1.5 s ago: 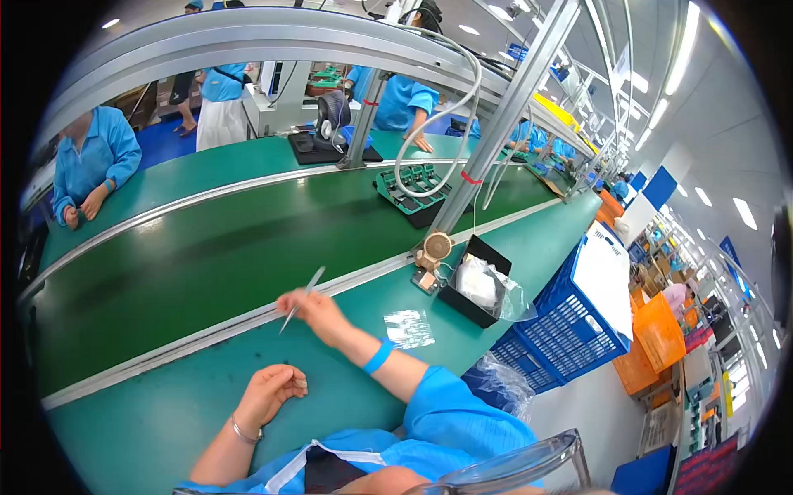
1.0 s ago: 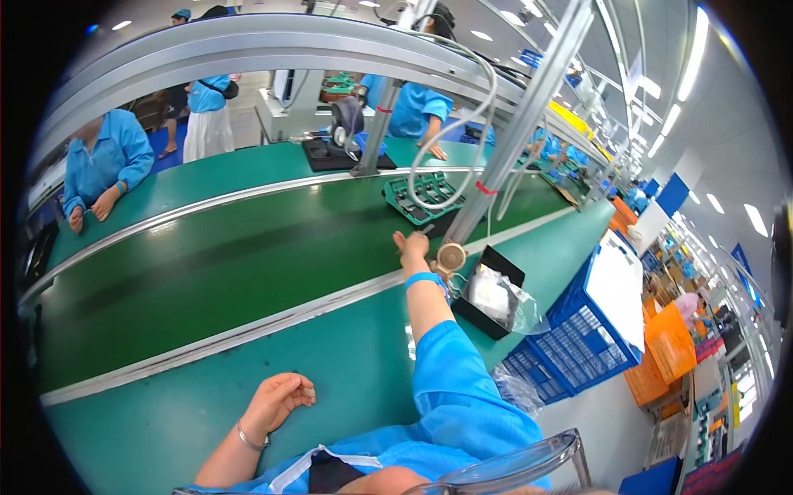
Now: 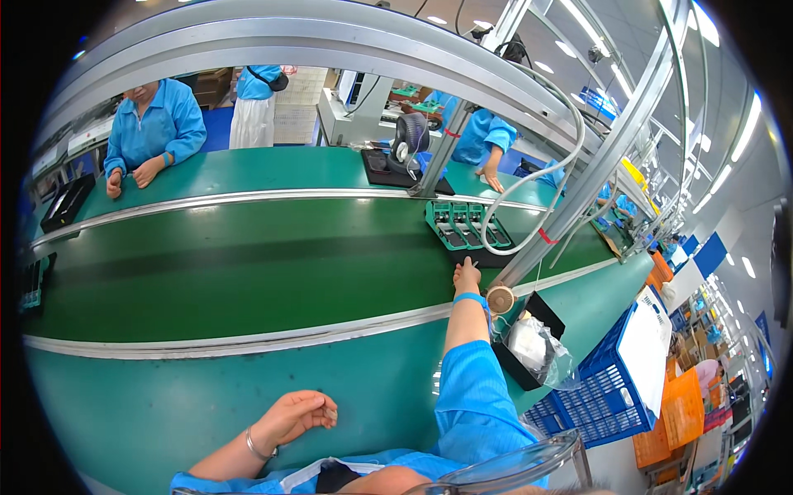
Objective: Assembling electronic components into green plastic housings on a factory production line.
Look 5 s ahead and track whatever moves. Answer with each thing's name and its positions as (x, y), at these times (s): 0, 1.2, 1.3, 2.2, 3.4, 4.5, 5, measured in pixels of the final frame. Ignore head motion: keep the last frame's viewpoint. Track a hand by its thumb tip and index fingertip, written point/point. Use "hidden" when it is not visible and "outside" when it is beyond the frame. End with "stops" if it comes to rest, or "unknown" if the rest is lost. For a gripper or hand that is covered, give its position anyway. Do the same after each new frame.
metal tweezers: (471, 266) (303, 387) (288, 417) (380, 413) (458, 435) (428, 439) (386, 413)
row of four green plastic housings: (468, 226) (300, 329) (293, 334) (267, 372) (274, 391) stops
black foam mat: (477, 246) (338, 358) (332, 363) (292, 411) (296, 422) stops
clear sheet of adhesive strips: (437, 379) (437, 379) (437, 379) (437, 379) (428, 415) (429, 413) (419, 418)
left hand: (317, 399)/(331, 409) (253, 345)/(252, 331) (248, 359)/(241, 340) (199, 382)/(181, 357) (399, 463)/(411, 429) (393, 462)/(404, 445) (344, 437)/(353, 423)
right hand: (465, 256)/(460, 263) (286, 402)/(295, 416) (280, 430)/(291, 445) (381, 420)/(380, 405) (446, 433)/(441, 422) (433, 453)/(426, 444) (400, 430)/(392, 422)

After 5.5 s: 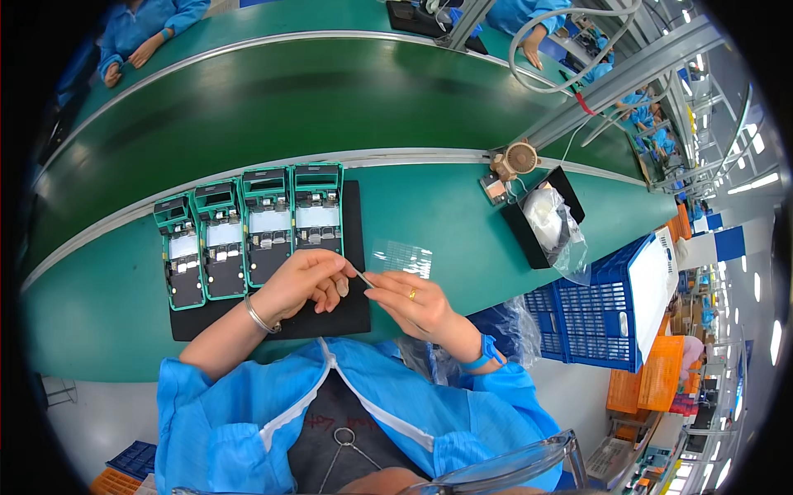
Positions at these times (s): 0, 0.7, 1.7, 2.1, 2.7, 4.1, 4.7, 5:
metal tweezers: (369, 283) (361, 286) (318, 225) (316, 226) (363, 224) (274, 230) (265, 229) (265, 229)
left hand: (340, 258)/(350, 277) (320, 257)/(322, 259) (301, 248)/(303, 228) (301, 248)/(303, 228) (297, 250)/(302, 230) (258, 255)/(257, 233) stops
right hand: (379, 303)/(372, 290) (383, 309)/(363, 292) (336, 245)/(320, 232) (332, 248)/(318, 233) (374, 254)/(362, 235) (297, 258)/(277, 240) (283, 255)/(267, 237) (281, 254)/(266, 237)

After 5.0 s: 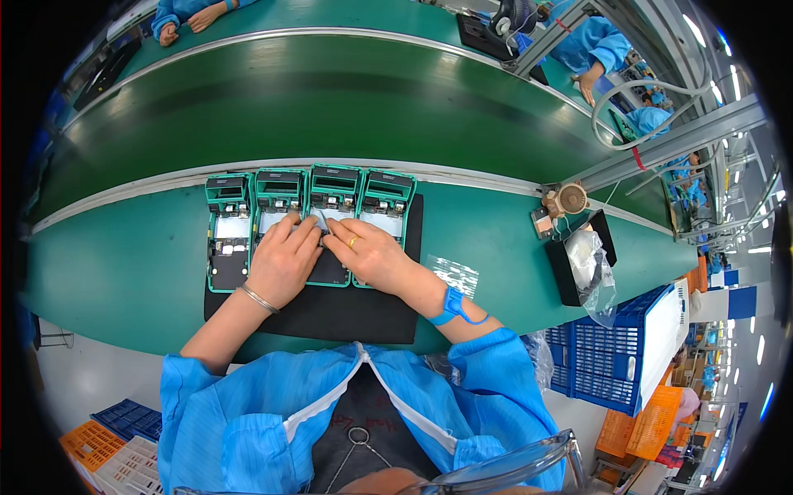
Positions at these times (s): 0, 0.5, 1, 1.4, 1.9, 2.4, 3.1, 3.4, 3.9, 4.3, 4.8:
metal tweezers: (328, 228) (344, 228) (442, 316) (442, 318) (441, 305) (287, 235) (278, 232) (276, 231) (319, 237) (441, 309) (439, 314)
left hand: (315, 252)/(316, 230) (317, 250)/(319, 230) (402, 338)/(416, 317) (406, 340)/(422, 316) (405, 339)/(420, 316) (263, 252)/(267, 234) (264, 253)/(266, 234) (261, 253)/(265, 232) (261, 254)/(266, 234) (376, 323)/(391, 304) (403, 336)/(420, 310)
right hand: (341, 256)/(330, 236) (359, 256)/(345, 237) (444, 334)/(442, 321) (445, 340)/(442, 326) (444, 323)/(438, 309) (307, 265)/(288, 248) (292, 259)/(276, 237) (290, 261)/(276, 238) (345, 266)/(323, 243) (441, 325)/(439, 312) (441, 328)/(438, 317)

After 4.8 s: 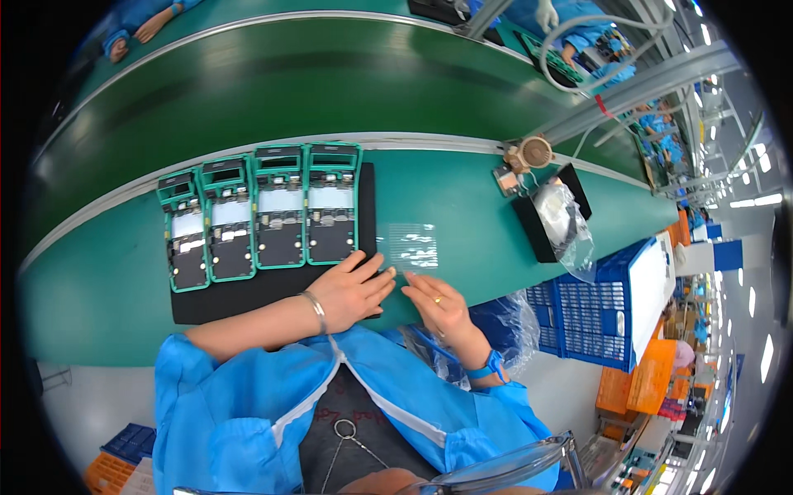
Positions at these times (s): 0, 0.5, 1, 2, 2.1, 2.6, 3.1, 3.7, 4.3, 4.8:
metal tweezers: (410, 283) (244, 251) (191, 233) (193, 232) (201, 233) (445, 222) (459, 314) outside outside outside
row of four green plastic housings: (259, 214) (259, 214) (259, 214) (259, 214) (259, 214) (253, 218) (213, 135) (68, 177) stops
black foam mat: (275, 249) (275, 249) (275, 249) (275, 249) (275, 249) (269, 261) (232, 163) (76, 197) stops
left hand: (377, 311)/(390, 282) (187, 252)/(184, 238) (184, 257)/(182, 239) (184, 256)/(185, 235) (182, 256)/(183, 235) (273, 333)/(279, 294) (228, 206)/(224, 182) (292, 260)/(302, 252) (294, 249)/(300, 247) (296, 248)/(303, 245)
right hand: (415, 298)/(409, 287) (265, 271)/(246, 260) (208, 257)/(195, 241) (212, 255)/(199, 241) (225, 251)/(206, 238) (444, 223)/(438, 211) (463, 323)/(461, 314) outside outside outside

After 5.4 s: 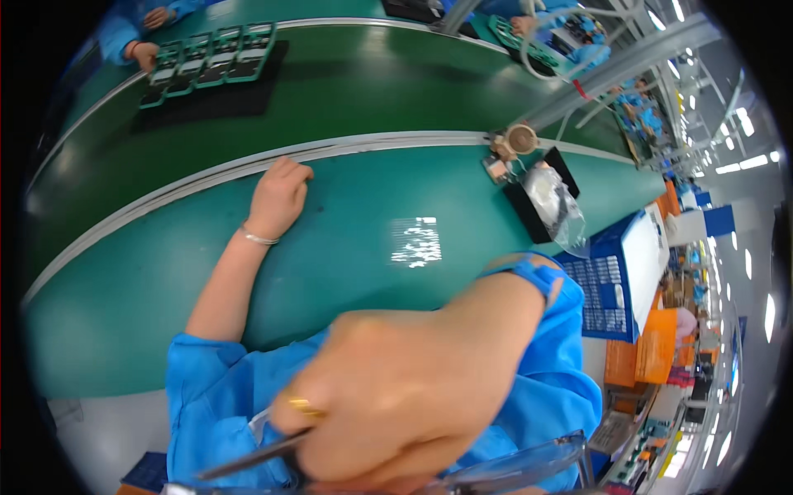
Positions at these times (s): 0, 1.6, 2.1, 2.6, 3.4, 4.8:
metal tweezers: (258, 457) (365, 185) (371, 188) (320, 187) outside (322, 204)
left hand: (297, 182)/(305, 178) (148, 178)/(174, 126) unknown
right hand: (343, 480)/(354, 450) (362, 205)/(389, 232) (364, 202)/(372, 226) (343, 215)/(320, 215) outside/(276, 449) (329, 214)/(316, 197)

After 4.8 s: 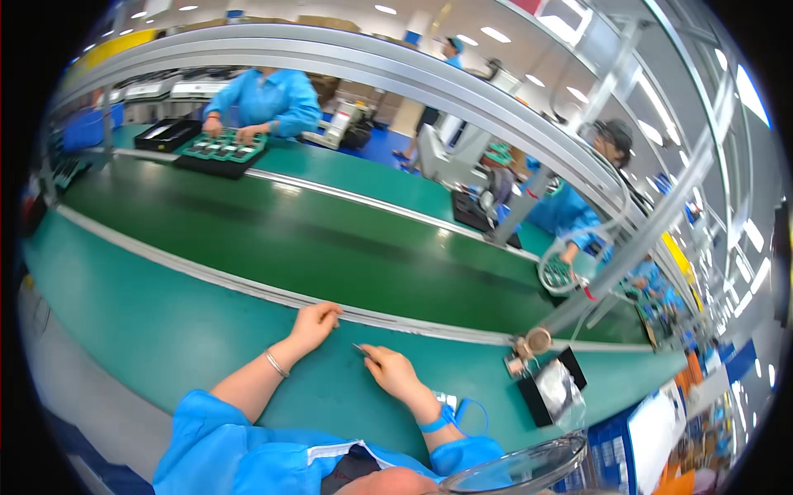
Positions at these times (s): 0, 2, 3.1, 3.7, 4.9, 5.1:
metal tweezers: (364, 351) (373, 362) (370, 365) (364, 367) (497, 304) (506, 306)
right hand: (367, 361)/(362, 345) (374, 370)/(372, 359) (369, 372)/(367, 360) (365, 373)/(362, 361) (487, 310)/(492, 313) (497, 309)/(509, 313)

